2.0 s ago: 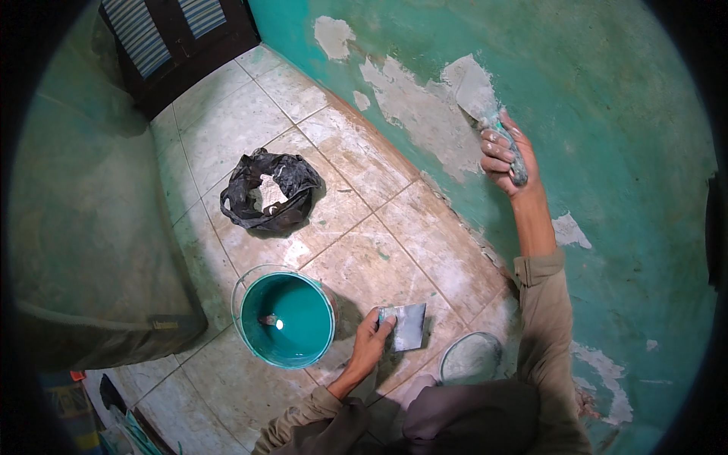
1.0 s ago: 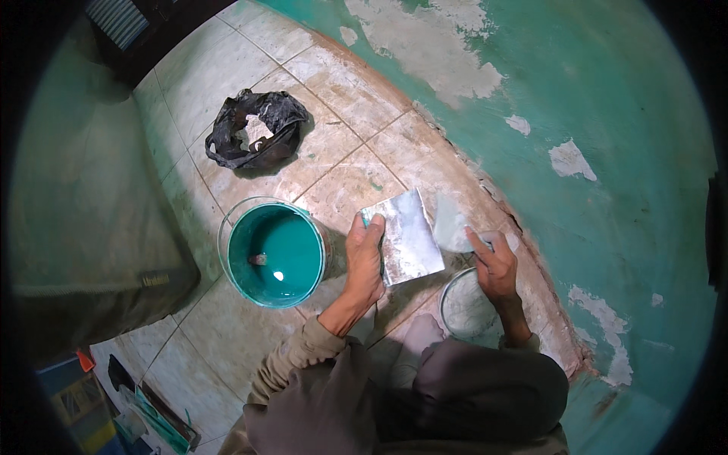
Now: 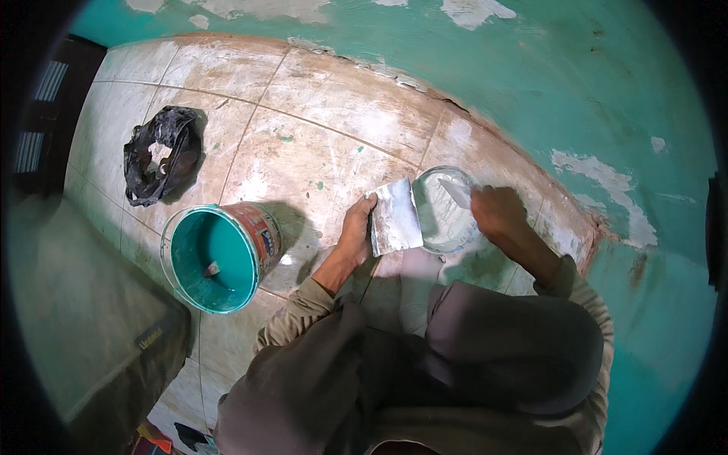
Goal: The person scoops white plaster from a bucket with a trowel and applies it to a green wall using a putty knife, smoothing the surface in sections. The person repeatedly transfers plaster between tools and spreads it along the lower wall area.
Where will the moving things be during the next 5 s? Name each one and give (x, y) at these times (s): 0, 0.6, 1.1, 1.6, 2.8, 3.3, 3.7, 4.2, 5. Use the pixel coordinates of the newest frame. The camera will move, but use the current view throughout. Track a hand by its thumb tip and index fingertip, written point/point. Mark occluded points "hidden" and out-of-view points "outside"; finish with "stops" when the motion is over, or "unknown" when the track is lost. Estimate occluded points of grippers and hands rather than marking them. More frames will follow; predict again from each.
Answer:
putty knife with teal-stained handle: (463, 193) (457, 194) (481, 212) (474, 214) (471, 200) (464, 148) (458, 135) (467, 120) (499, 128)
flat rectangular metal scraper: (394, 217) (401, 225) (389, 209) (412, 200) (393, 194) (375, 205) (369, 207) stops
left hand: (377, 195)/(390, 196) (382, 204)/(392, 203) (365, 193)/(376, 188) (391, 177)/(405, 170) (376, 197)/(383, 192) (352, 209)/(353, 206) stops
right hand: (487, 211)/(483, 201) (471, 223)/(468, 221) (504, 231)/(499, 211) (493, 223)/(485, 204) (486, 219)/(470, 207) (468, 152)/(459, 156) (461, 135)/(453, 136) (477, 114)/(468, 115) (509, 137)/(497, 136)

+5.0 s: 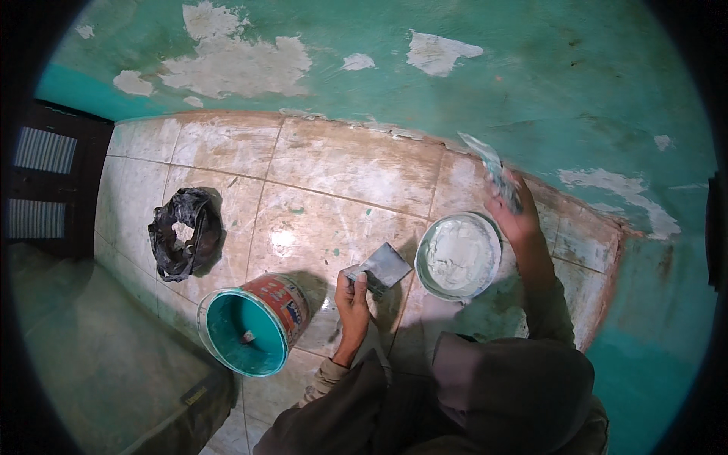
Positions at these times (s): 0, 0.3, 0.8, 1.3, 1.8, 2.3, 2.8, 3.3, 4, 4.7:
putty knife with teal-stained handle: (494, 166) (491, 231) (433, 253) (464, 276) (476, 252) (478, 254) (470, 269) (472, 267) (486, 269) (485, 253)
flat rectangular metal scraper: (381, 268) (383, 257) (383, 264) (381, 249) (402, 279) (405, 286) (405, 285) (393, 277) (408, 262) (399, 258)
left hand: (361, 275)/(363, 272) (358, 255)/(362, 256) (355, 246)/(360, 239) (356, 253)/(358, 243) (382, 256)/(391, 251) (388, 264)/(396, 260) (388, 264)/(396, 259) (367, 261)/(375, 255) (380, 239)/(394, 230) (370, 235)/(382, 226)
right hand: (505, 174)/(494, 174) (504, 250)/(494, 250) (463, 263)/(445, 251) (489, 281)/(478, 269) (493, 255)/(495, 251) (496, 257)/(494, 249) (485, 278)/(484, 268) (487, 275)/(484, 266) (502, 272)/(495, 264) (503, 264)/(502, 246)

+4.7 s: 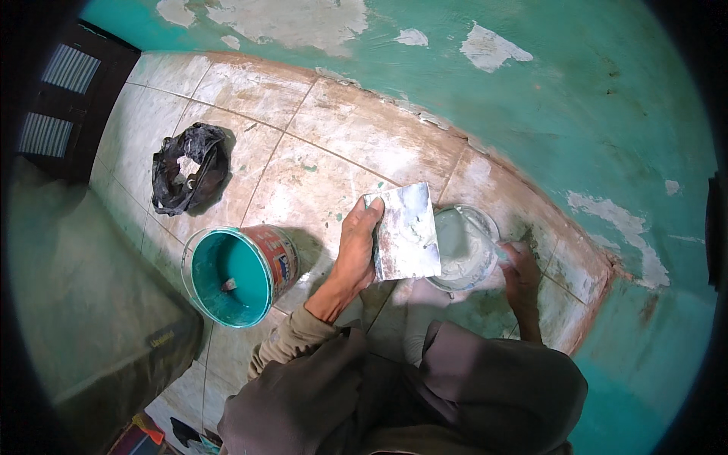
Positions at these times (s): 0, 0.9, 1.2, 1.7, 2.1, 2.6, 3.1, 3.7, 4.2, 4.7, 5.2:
putty knife with teal-stained handle: (485, 249) (441, 249) (445, 249) (481, 194) (472, 169) (474, 156) (488, 151) (437, 232) (484, 175) (482, 156) (501, 168)
flat rectangular metal scraper: (405, 231) (393, 198) (384, 211) (378, 223) (373, 229) (376, 226) (373, 228) (391, 228) (382, 228) (374, 243) (374, 247)
left hand: (382, 201)/(394, 197) (377, 210)/(378, 199) (383, 220)/(387, 213) (363, 231)/(368, 222) (356, 237)/(359, 231) (359, 235)/(362, 229) (355, 235)/(359, 231) (374, 204)/(381, 202) (355, 206)/(360, 202) (348, 224)/(351, 218) (351, 227)/(353, 222)
right hand: (499, 263)/(502, 246) (464, 266)/(447, 267) (469, 263)/(453, 256) (490, 204)/(480, 204) (481, 170)/(473, 172) (485, 156)/(479, 152) (495, 143)/(492, 141) (464, 251)/(452, 229) (495, 194)/(495, 178) (493, 174)/(494, 157) (513, 188)/(514, 170)

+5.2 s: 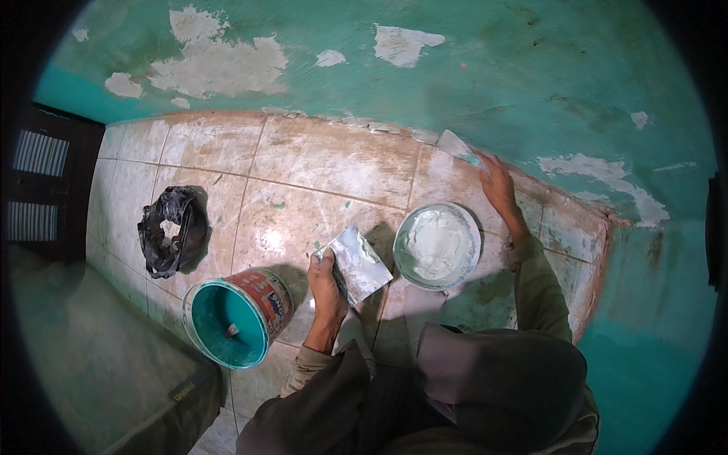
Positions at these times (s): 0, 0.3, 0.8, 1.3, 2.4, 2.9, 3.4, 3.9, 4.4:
putty knife with teal-stained handle: (466, 155) (480, 160) (462, 235) (438, 258) (535, 213) (536, 204) (559, 183) (547, 225) (421, 261)
flat rectangular metal scraper: (356, 265) (356, 265) (357, 239) (375, 241) (354, 257) (354, 257) (357, 257) (363, 256) (369, 233)
left hand: (329, 252)/(331, 246) (329, 252)/(332, 247) (326, 241)/(332, 231) (358, 256)/(372, 242) (333, 261)/(337, 256) (334, 259)/(339, 256) (337, 258)/(343, 256) (336, 250)/(344, 251) (358, 212)/(368, 210)
right hand: (484, 171)/(480, 153) (496, 177)/(494, 160) (483, 251)/(476, 238) (462, 270)/(447, 257) (536, 225)/(532, 223) (540, 208)/(536, 209) (564, 176)/(559, 174) (554, 247)/(542, 235) (454, 268)/(436, 254)

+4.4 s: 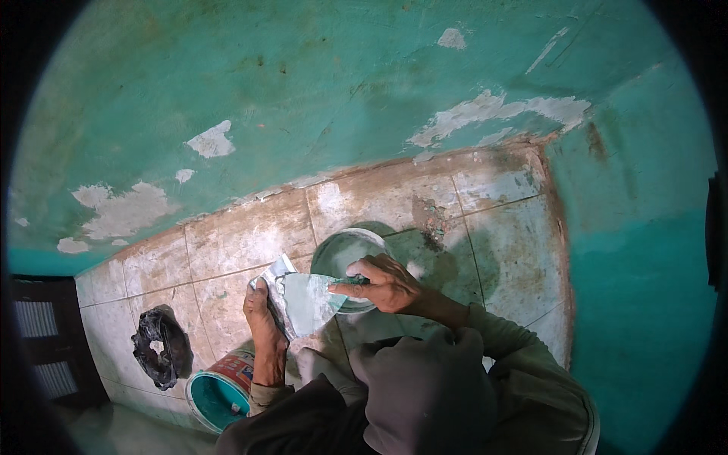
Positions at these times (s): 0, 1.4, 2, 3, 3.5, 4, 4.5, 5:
putty knife with teal-stained handle: (328, 296) (430, 266) (453, 248) (535, 241) (515, 232) (495, 235) (526, 228) (502, 197)
flat rectangular metal scraper: (280, 291) (303, 289) (349, 284) (453, 241) (446, 233) (473, 223) (456, 207) (414, 242)
small round tub of white plaster: (353, 268) (357, 270) (409, 263) (505, 267) stops
left hand: (261, 280)/(273, 273) (287, 271)/(306, 257) (336, 261)/(356, 250) (442, 216)/(445, 215) (430, 214)/(438, 214) (456, 195)/(457, 191) (434, 191)/(437, 195) (390, 230)/(393, 232)
right hand: (365, 287)/(335, 285) (426, 286)/(430, 271) (443, 267)/(449, 251) (535, 249)/(538, 236) (516, 251)/(507, 248) (501, 251)/(509, 221) (532, 241)/(522, 230) (518, 215)/(509, 198)

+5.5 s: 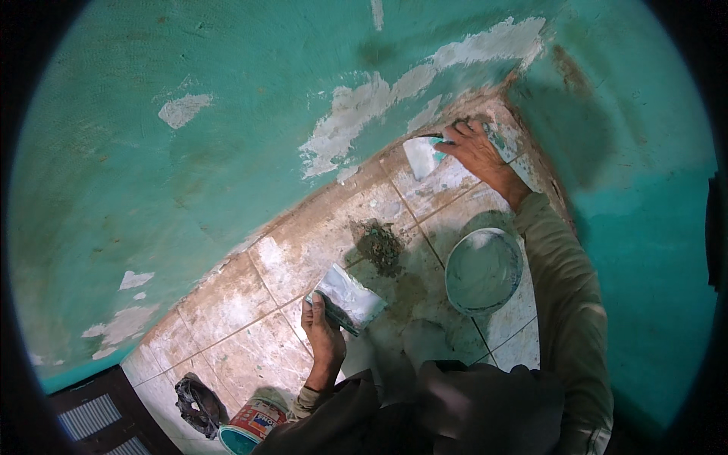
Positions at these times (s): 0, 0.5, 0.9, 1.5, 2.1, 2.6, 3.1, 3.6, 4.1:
putty knife with teal-stained handle: (436, 150) (477, 149) (447, 147) (484, 135) (509, 116) (508, 118) (515, 132) (533, 159) (554, 184)
flat rectangular metal scraper: (347, 299) (354, 296) (359, 295) (356, 295) (360, 295) (362, 294) (362, 294) (362, 295) (354, 298)
left hand: (316, 297)/(322, 292) (323, 292)/(326, 282) (329, 291)/(332, 283) (325, 291)/(331, 283) (329, 289)/(335, 283) (331, 287)/(339, 281) (330, 288)/(339, 284) (329, 291)/(337, 286) (325, 295)/(332, 289)
right hand: (457, 150)/(439, 145) (494, 150)/(481, 144) (469, 149)/(456, 144) (503, 134)/(487, 126) (522, 129)/(515, 119) (525, 134)/(523, 132) (531, 153)/(527, 148) (545, 181)/(543, 179) (564, 201)/(562, 198)

